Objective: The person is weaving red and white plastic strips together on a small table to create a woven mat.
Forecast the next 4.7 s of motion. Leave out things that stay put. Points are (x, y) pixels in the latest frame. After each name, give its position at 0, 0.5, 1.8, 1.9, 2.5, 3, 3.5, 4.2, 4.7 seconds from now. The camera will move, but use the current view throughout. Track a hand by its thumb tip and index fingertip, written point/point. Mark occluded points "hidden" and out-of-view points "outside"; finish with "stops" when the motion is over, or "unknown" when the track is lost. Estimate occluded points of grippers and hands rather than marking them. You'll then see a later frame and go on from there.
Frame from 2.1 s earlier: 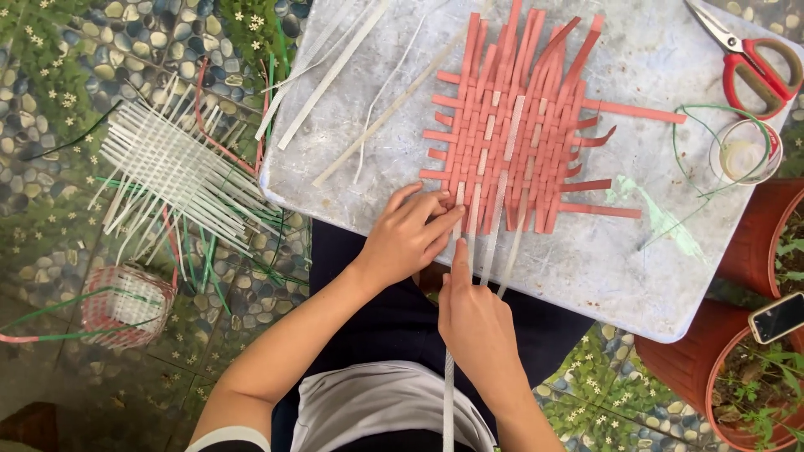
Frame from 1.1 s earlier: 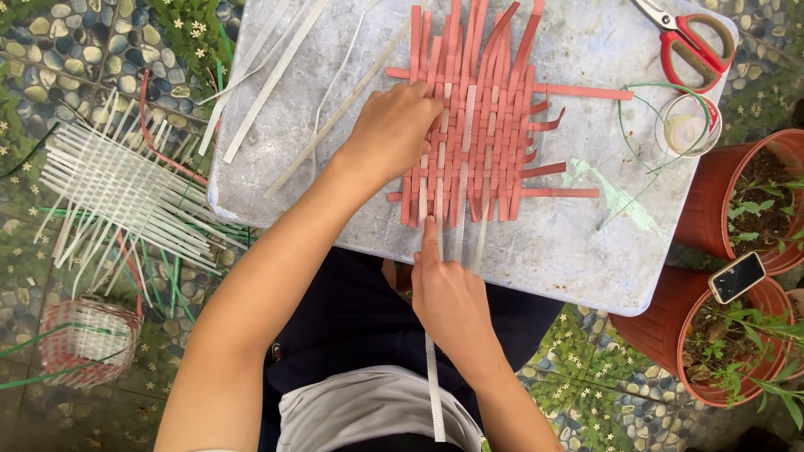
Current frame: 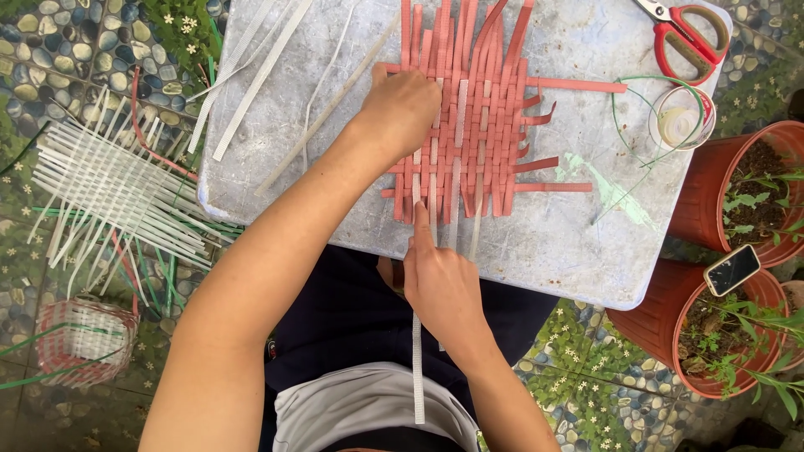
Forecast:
left hand: (395, 113)/(414, 133) (401, 114)/(419, 127) (406, 125)/(413, 122) (403, 128)/(412, 123) (405, 121)/(413, 126) (407, 119)/(417, 124) (420, 125)/(417, 131) (410, 122)/(416, 132) (400, 128)/(411, 137)

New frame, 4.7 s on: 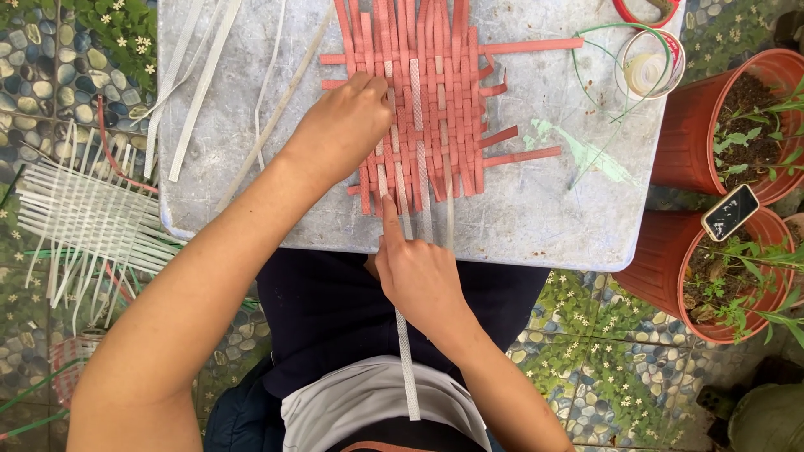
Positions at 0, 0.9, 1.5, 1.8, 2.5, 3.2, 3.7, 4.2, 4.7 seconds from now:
right hand: (384, 244)/(387, 199) (386, 233)/(384, 174) (385, 202)/(382, 133) (369, 196)/(378, 136) (374, 196)/(373, 132) (380, 199)/(374, 129) (376, 196)/(376, 166) (382, 198)/(370, 130) (379, 192)/(377, 123)

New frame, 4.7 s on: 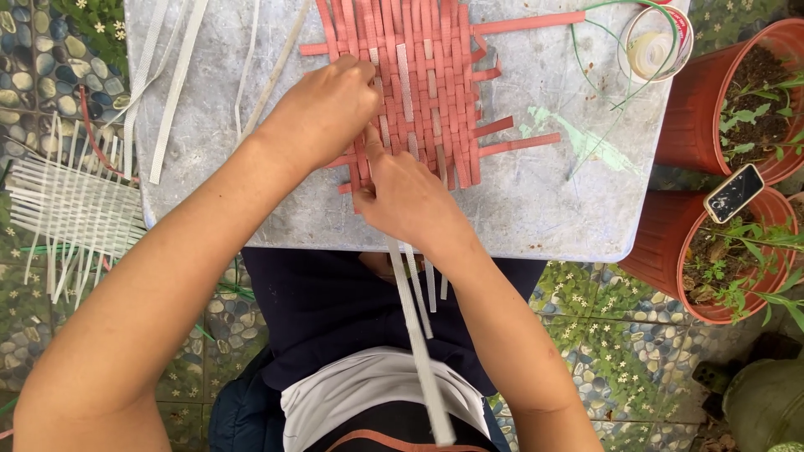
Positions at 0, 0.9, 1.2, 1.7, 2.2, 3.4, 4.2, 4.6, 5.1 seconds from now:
left hand: (332, 114)/(350, 118) (338, 110)/(358, 110) (343, 111)/(358, 116) (344, 109)/(358, 114) (336, 109)/(355, 113) (350, 108)/(359, 117) (349, 111)/(361, 115) (337, 107)/(356, 115) (344, 105)/(356, 113)
right hand: (371, 192)/(367, 118) (370, 201)/(366, 133) (373, 202)/(361, 140) (375, 201)/(362, 155) (376, 201)/(368, 166) (375, 204)/(368, 175) (374, 201)/(364, 147) (379, 201)/(363, 130) (377, 195)/(367, 148)

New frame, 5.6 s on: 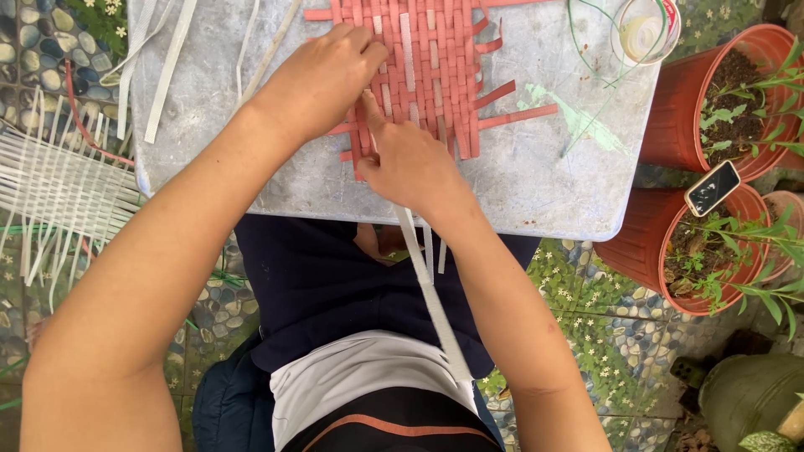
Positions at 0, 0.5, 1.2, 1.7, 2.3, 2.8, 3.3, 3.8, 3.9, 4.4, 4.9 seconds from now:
left hand: (333, 79)/(366, 67) (388, 92)/(400, 125) (455, 363)/(517, 357) (358, 193)/(380, 190) (350, 186)/(365, 179) (406, 153)/(426, 135) (350, 81)/(373, 71) (331, 88)/(340, 91) (332, 85)/(344, 89) (338, 78)/(354, 87) (344, 72)/(357, 81)
right hand: (376, 160)/(362, 88) (359, 148)/(346, 104) (376, 154)/(364, 86) (375, 154)/(363, 87) (379, 152)/(365, 86) (379, 151)/(366, 85) (378, 155)/(360, 84) (374, 161)/(369, 89) (376, 160)/(366, 85) (371, 165)/(363, 112) (377, 161)/(366, 126)

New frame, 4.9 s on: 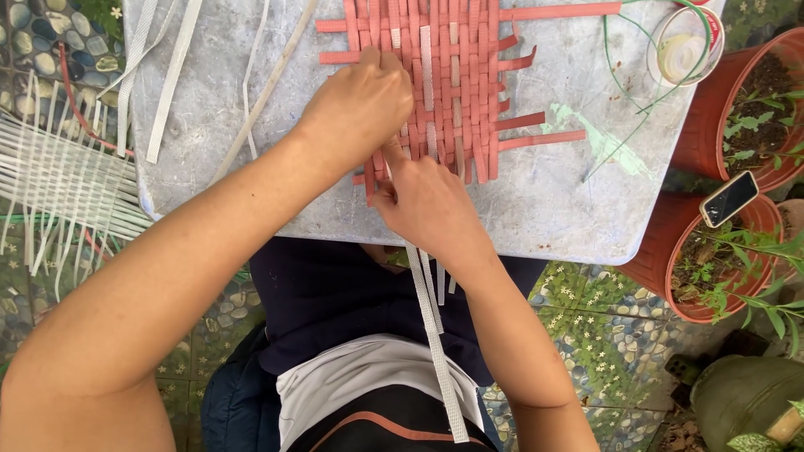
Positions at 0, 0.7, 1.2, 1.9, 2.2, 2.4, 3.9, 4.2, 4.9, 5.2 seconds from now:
red woven strip mat: (425, 83) (425, 83) (426, 83) (426, 86) (427, 88) (427, 92) (427, 117) (426, 116) (428, 118) (428, 123)
long white plastic strip: (412, 251) (407, 247) (420, 246) (419, 247) (418, 253) (421, 259) (453, 273) (451, 272) (437, 263) (435, 265)
left hand: (359, 88)/(373, 97) (368, 91)/(381, 91) (363, 90)/(379, 92) (340, 85)/(369, 81) (378, 137)/(392, 86) (383, 151)/(394, 95) (365, 147)/(359, 158) (366, 146)/(360, 159) (366, 159)/(375, 156) (368, 164)/(381, 156)
right hand: (394, 190)/(382, 151) (393, 193)/(381, 120) (394, 187)/(384, 123) (392, 186)/(386, 114) (395, 188)/(394, 132) (401, 197)/(396, 148) (419, 225)/(398, 159) (416, 221)/(397, 155) (415, 214)/(418, 204) (418, 217)/(423, 214)

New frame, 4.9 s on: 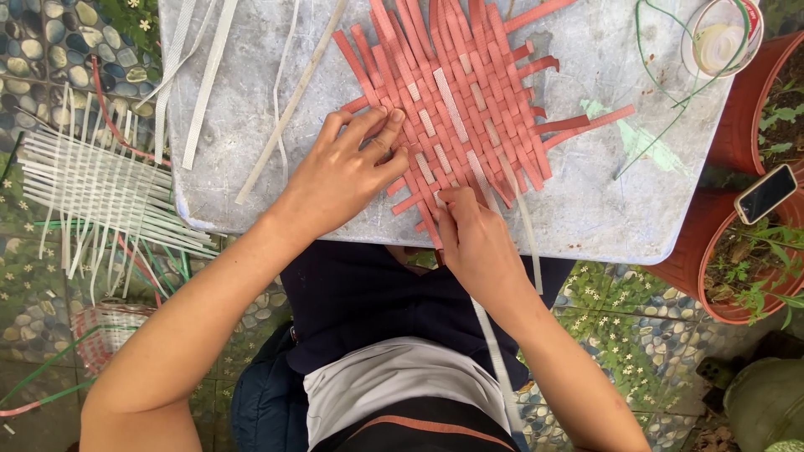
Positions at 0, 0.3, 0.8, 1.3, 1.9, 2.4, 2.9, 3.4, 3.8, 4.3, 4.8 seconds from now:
red woven strip mat: (454, 117) (453, 121) (454, 126) (453, 127) (454, 139) (450, 134) (446, 124) (448, 121) (455, 127) (457, 126) (453, 138)
long white plastic strip: (464, 264) (462, 266) (453, 261) (457, 259) (452, 256) (448, 247) (436, 238) (439, 236) (441, 234) (437, 241) (447, 251)
left hand: (391, 160)/(400, 156) (393, 165)/(405, 157) (388, 167)/(405, 162) (390, 164)/(414, 151) (382, 150)/(411, 124) (385, 141)/(405, 97) (397, 112)/(420, 125) (409, 115)/(438, 124) (405, 103)/(423, 111) (430, 102)/(424, 95) (409, 118)/(407, 118)
right hand: (441, 214)/(444, 204) (444, 217)/(449, 214) (446, 219)/(446, 218) (451, 251)/(454, 240) (430, 210)/(430, 167) (414, 196)/(405, 139) (414, 198)/(425, 199) (425, 208)/(445, 213) (425, 207)/(446, 207) (414, 222)/(441, 224) (398, 224)/(407, 146)

